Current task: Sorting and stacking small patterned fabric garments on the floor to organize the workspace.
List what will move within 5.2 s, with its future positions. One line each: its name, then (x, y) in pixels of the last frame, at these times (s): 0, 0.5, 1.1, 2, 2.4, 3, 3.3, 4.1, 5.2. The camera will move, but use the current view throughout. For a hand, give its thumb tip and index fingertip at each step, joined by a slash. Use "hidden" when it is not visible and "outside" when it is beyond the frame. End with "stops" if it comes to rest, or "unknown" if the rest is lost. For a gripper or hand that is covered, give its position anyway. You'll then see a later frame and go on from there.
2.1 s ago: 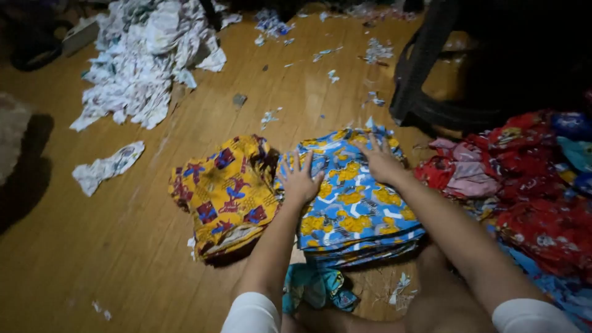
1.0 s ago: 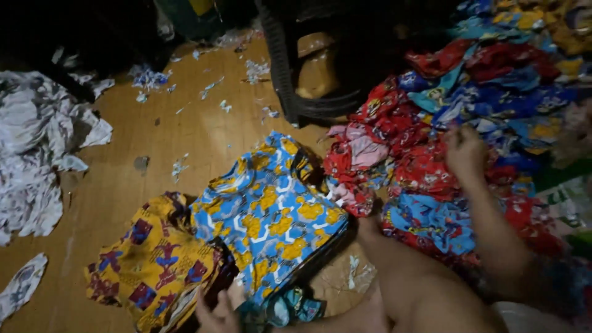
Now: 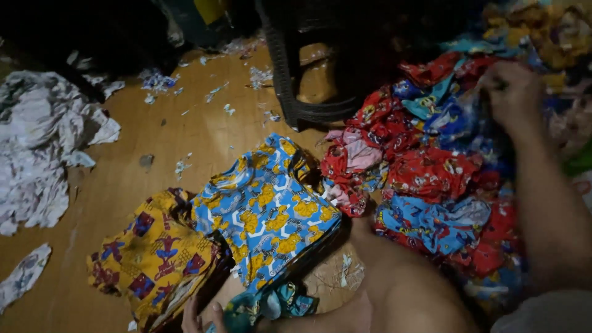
blue shirt with yellow cartoon print: (483, 128) (275, 144) outside (223, 290) (219, 288) outside outside (241, 330) (235, 327)
black and green thread snips: hidden hidden hidden (219, 239) (225, 232) (225, 283) (222, 294) (225, 280) hidden
left hand: (216, 303)/(197, 299) (264, 279)/(270, 267) (212, 310)/(190, 302) (202, 321)/(211, 314) (235, 332)/(217, 315) outside/(183, 325) (207, 332)/(181, 330) (219, 332)/(213, 311) (200, 325)/(198, 308)
right hand: (493, 84)/(489, 73) (310, 65)/(302, 53) (220, 304)/(214, 303) (210, 262)/(210, 259) (216, 255)/(219, 251) (218, 306)/(197, 284) (216, 314)/(207, 308) (235, 328)/(186, 286) (215, 287)/(221, 262)

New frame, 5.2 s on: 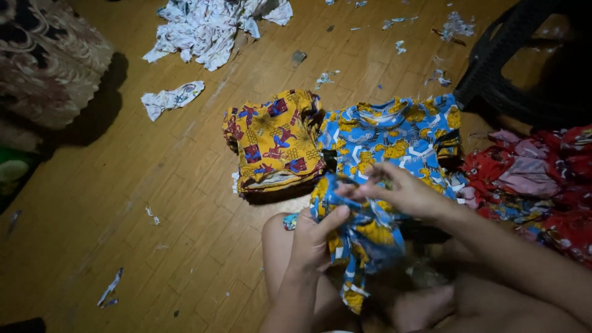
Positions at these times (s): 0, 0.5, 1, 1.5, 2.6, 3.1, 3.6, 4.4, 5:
blue shirt with yellow cartoon print: (359, 231) (339, 217) (340, 216) (340, 215) (349, 228) (349, 219) (339, 235) (321, 232) (332, 226)
black and green thread snips: hidden (381, 190) (367, 195) (372, 200) (396, 189) (394, 191) (372, 191) (368, 183) (361, 189)
left hand: (346, 209)/(349, 194) (335, 200)/(331, 183) (346, 204)/(334, 180) (351, 230)/(357, 204) (301, 225)/(297, 205) (317, 215)/(313, 205) (310, 215)/(331, 215) (321, 205)/(315, 208) (316, 194)/(312, 195)
right hand: (361, 190)/(365, 174) (369, 200)/(364, 178) (358, 199)/(355, 189) (375, 219)/(360, 199) (374, 207)/(374, 204) (370, 197)/(356, 193) (357, 199)/(356, 201) (360, 199)/(355, 170) (357, 204)/(348, 178)

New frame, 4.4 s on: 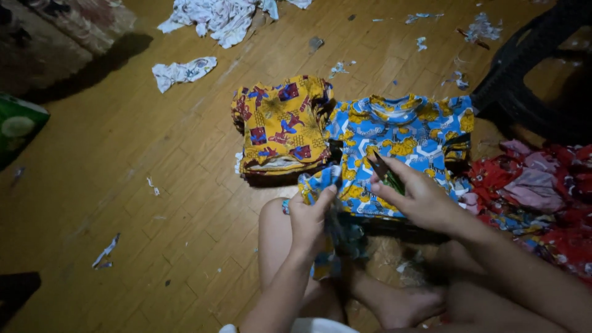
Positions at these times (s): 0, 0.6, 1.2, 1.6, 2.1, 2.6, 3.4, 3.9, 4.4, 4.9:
blue shirt with yellow cartoon print: (331, 217) (345, 211) (353, 217) (337, 206) (341, 212) (347, 212) (347, 208) (351, 210) (344, 208) (345, 206)
black and green thread snips: (386, 174) (379, 179) (382, 192) (393, 171) (383, 186) (376, 182) (375, 183) (380, 185) (393, 176) (391, 189)
left hand: (334, 191)/(328, 193) (332, 178)/(329, 179) (337, 187)/(340, 187) (327, 177)/(332, 178) (322, 189)/(335, 179) (335, 196)/(342, 181) (331, 195)/(341, 184) (338, 197)/(348, 186) (329, 191)/(339, 178) (335, 198)/(341, 187)
right hand: (375, 189)/(373, 160) (373, 193)/(366, 167) (371, 205)/(362, 192) (385, 180)/(378, 151) (374, 196)/(369, 176) (371, 191)/(369, 172) (376, 193)/(373, 179) (374, 193)/(373, 176) (387, 187)/(385, 166) (383, 195)/(376, 180)

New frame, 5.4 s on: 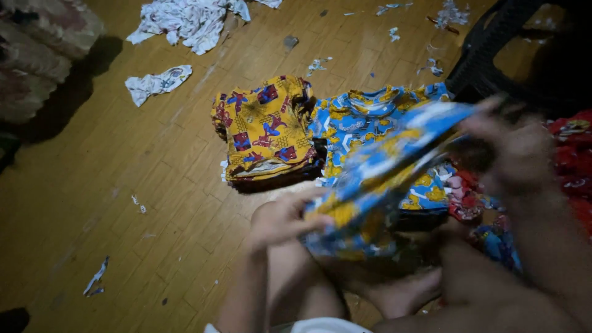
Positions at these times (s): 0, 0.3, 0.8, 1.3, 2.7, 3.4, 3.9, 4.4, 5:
blue shirt with yellow cartoon print: (384, 180) (371, 162) (382, 151) (377, 152) (428, 87) (412, 82) (393, 152) (392, 160) (387, 158)
left hand: (325, 226)/(331, 198) (330, 148)/(325, 124) (334, 192)/(325, 187) (321, 171)/(322, 176) (286, 55)/(297, 30) (329, 123)/(326, 106) (315, 164)/(317, 158) (341, 106)/(337, 108) (329, 121)/(327, 117)
right hand: (473, 126)/(480, 111) (445, 116)/(455, 102) (371, 196)/(387, 189) (391, 178)/(400, 172) unknown

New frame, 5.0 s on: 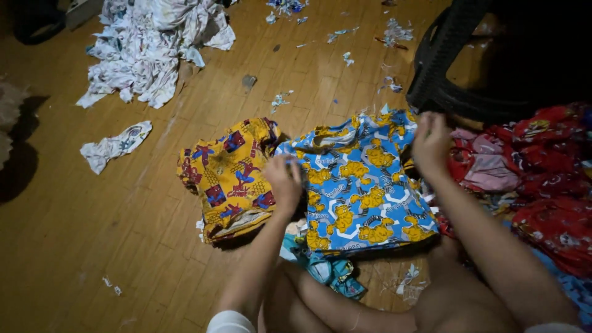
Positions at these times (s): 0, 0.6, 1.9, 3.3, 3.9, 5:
blue shirt with yellow cartoon print: (359, 185) (364, 190) (346, 157) stops
blue shirt with yellow cartoon print: hidden hidden outside (286, 286) (293, 273) (297, 261)
black and green thread snips: hidden hidden hidden (310, 247) (310, 241) (331, 212)
left hand: (295, 158)/(292, 155) (334, 167)/(324, 142) (332, 238)/(322, 216) (286, 260)/(259, 256) (292, 249)/(273, 248) (254, 238)/(277, 237)
right hand: (420, 121)/(419, 119) (392, 159)/(376, 131) outside (300, 263)/(298, 240) (297, 259)/(284, 237) (321, 233)/(333, 231)

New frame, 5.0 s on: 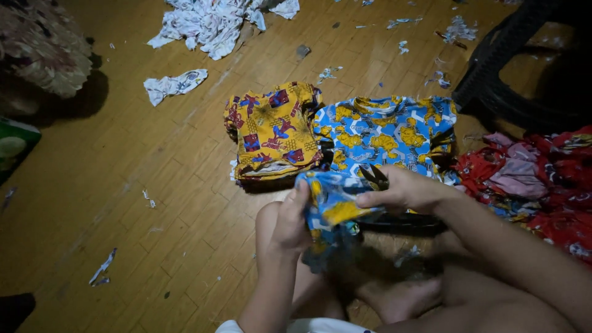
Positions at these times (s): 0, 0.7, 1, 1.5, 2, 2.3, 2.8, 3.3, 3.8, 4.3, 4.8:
blue shirt with yellow cartoon print: (335, 213) (361, 220) (326, 235) (311, 201) (314, 203) (317, 203) (317, 202) (320, 202) (319, 199) (316, 198) (319, 202)
black and green thread snips: (374, 179) (384, 154) (374, 160) (357, 181) (357, 178) (359, 178) (357, 180) (369, 173) (358, 187) (368, 171) (356, 194)
left hand: (305, 179)/(323, 185) (355, 253)/(350, 254) (330, 194)/(324, 181) (326, 188)/(311, 178) (328, 193)/(313, 178) (330, 195)/(313, 180) (334, 193)/(318, 175) (335, 192)/(320, 181) (339, 195)/(317, 179) (339, 194)/(323, 180) (342, 199)/(327, 187)
right hand: (361, 196)/(370, 198) (365, 155)/(378, 181) (358, 173)/(363, 159) (346, 188)/(343, 166) (347, 187)/(348, 165) (346, 186)/(347, 166) (346, 185)/(346, 169) (356, 180)/(353, 172) (347, 194)/(345, 184) (359, 179)/(359, 169) (352, 203)/(350, 190)

